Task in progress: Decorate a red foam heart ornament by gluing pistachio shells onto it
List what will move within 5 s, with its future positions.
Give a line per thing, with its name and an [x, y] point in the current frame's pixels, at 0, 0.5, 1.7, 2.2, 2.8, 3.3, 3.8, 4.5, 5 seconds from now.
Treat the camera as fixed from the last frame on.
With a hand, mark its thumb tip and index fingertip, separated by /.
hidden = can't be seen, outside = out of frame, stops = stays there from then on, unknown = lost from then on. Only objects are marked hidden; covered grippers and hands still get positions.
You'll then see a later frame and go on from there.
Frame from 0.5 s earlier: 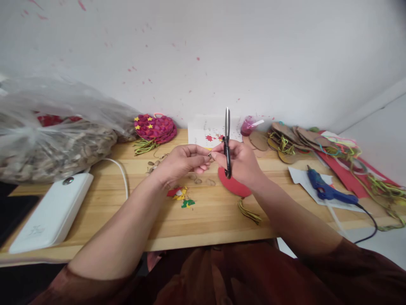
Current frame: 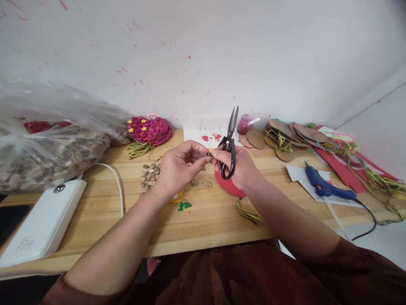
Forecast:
black-handled scissors: [229, 142] [230, 143] [225, 165] [225, 164] [226, 167] [224, 186] [221, 208] [226, 215] [226, 214]
pistachio shell with dark inside: [209, 155] [210, 154] [204, 148] [205, 147] [203, 148] [196, 168] [182, 190] [194, 198] [195, 199]
left hand: [213, 159]/[206, 154] [214, 159]/[206, 154] [209, 152]/[198, 149] [209, 152]/[198, 149] [209, 151]/[198, 149] [201, 173]/[189, 168] [189, 196]/[180, 188] [199, 203]/[188, 197] [200, 205]/[189, 200]
right hand: [209, 151]/[213, 156] [208, 152]/[214, 159] [215, 180]/[229, 179] [216, 179]/[234, 181] [218, 177]/[231, 181] [217, 194]/[237, 194] [213, 213]/[234, 208] [218, 218]/[240, 213] [218, 216]/[239, 211]

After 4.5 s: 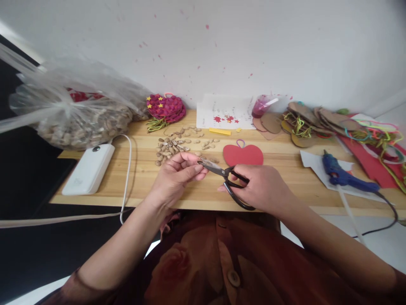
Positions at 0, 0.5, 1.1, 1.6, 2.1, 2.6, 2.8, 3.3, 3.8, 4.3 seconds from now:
black-handled scissors: [226, 175] [227, 174] [228, 174] [230, 171] [243, 166] [254, 164] [255, 163] [254, 165] stops
left hand: [204, 166]/[196, 162] [205, 168]/[196, 165] [204, 170]/[196, 167] [205, 170]/[199, 161] [189, 159]/[192, 157] [194, 146]/[198, 148] [189, 140]/[193, 141] [187, 149]/[190, 152] [191, 148]/[192, 148] [177, 135]/[182, 135]
right hand: [221, 185]/[242, 185] [221, 183]/[241, 183] [221, 184]/[243, 184] [224, 180]/[245, 179] [235, 172]/[253, 178] [245, 168]/[259, 175] stops

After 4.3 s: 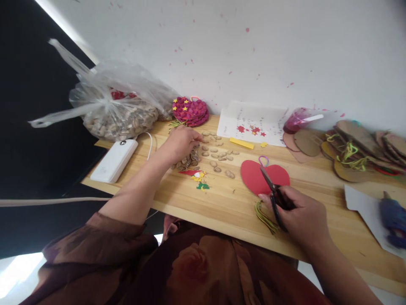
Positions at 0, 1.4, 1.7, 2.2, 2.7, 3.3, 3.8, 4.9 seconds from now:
left hand: [195, 141]/[200, 141] [188, 148]/[195, 149] [191, 147]/[195, 145] [191, 143]/[192, 143] [194, 141]/[197, 142] [191, 149]/[196, 149] [195, 146]/[197, 146] [205, 157]/[210, 155]

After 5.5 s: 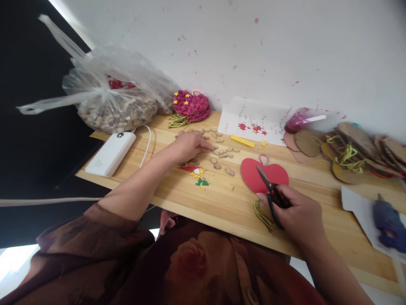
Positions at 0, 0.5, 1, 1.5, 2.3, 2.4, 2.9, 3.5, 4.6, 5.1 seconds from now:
black-handled scissors: [271, 189] [270, 189] [272, 187] [263, 185] [234, 171] [231, 170] [227, 174] [226, 177] [228, 187] [227, 188]
pale pistachio shell: hidden hidden hidden hidden [214, 159] [214, 161] [212, 172] [208, 175] [204, 182] [204, 183]
right hand: [261, 193]/[274, 203] [260, 194]/[274, 203] [262, 193]/[275, 202] [253, 189]/[268, 198] [228, 182]/[242, 176] [225, 180]/[240, 176] [220, 183]/[237, 181] [217, 186]/[240, 189] [220, 197]/[240, 196] [219, 199]/[244, 202]

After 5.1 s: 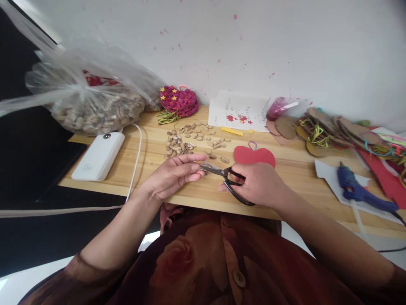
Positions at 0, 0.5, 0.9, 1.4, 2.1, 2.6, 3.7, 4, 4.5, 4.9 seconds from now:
black-handled scissors: [225, 174] [227, 172] [228, 173] [228, 175] [227, 174] [227, 174] [265, 167] [271, 168] [273, 166] [273, 165]
left hand: [200, 169]/[204, 157] [205, 170]/[203, 158] [206, 165]/[201, 159] [205, 166]/[200, 161] [206, 169]/[201, 162] [204, 169]/[202, 163] [199, 145]/[203, 145] [202, 145]/[204, 148] [194, 139]/[203, 142] [186, 141]/[196, 142]
right hand: [220, 184]/[241, 183] [221, 181]/[242, 181] [222, 182]/[242, 182] [223, 182]/[242, 182] [221, 182]/[241, 182] [223, 181]/[241, 181] [260, 176]/[265, 175] [265, 174]/[268, 173] stops

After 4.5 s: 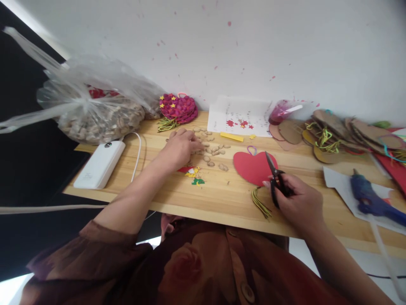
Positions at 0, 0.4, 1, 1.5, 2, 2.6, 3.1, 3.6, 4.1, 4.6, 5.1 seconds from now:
black-handled scissors: [275, 175] [275, 174] [273, 173] [273, 174] [274, 173] [273, 173] [274, 173] [273, 173] [287, 172] [231, 160] [232, 161]
pale pistachio shell: hidden hidden hidden hidden hidden hidden hidden hidden [200, 141] [222, 173] [220, 180]
left hand: [192, 146]/[202, 148] [184, 148]/[195, 149] [189, 157]/[198, 161] [198, 149]/[200, 153] [195, 145]/[198, 145] [196, 148]/[199, 150] [198, 148]/[199, 150] [199, 148]/[199, 149] [203, 145]/[197, 145] [221, 175]/[218, 171] [226, 186]/[217, 179]
right hand: [267, 182]/[270, 180] [267, 181]/[270, 179] [267, 182]/[269, 178] [268, 182]/[268, 179] [267, 182]/[268, 178] [267, 181]/[269, 179] [266, 181]/[268, 178] [266, 181]/[269, 178] [266, 179]/[271, 181] [222, 162]/[219, 177] [216, 183]/[225, 177]

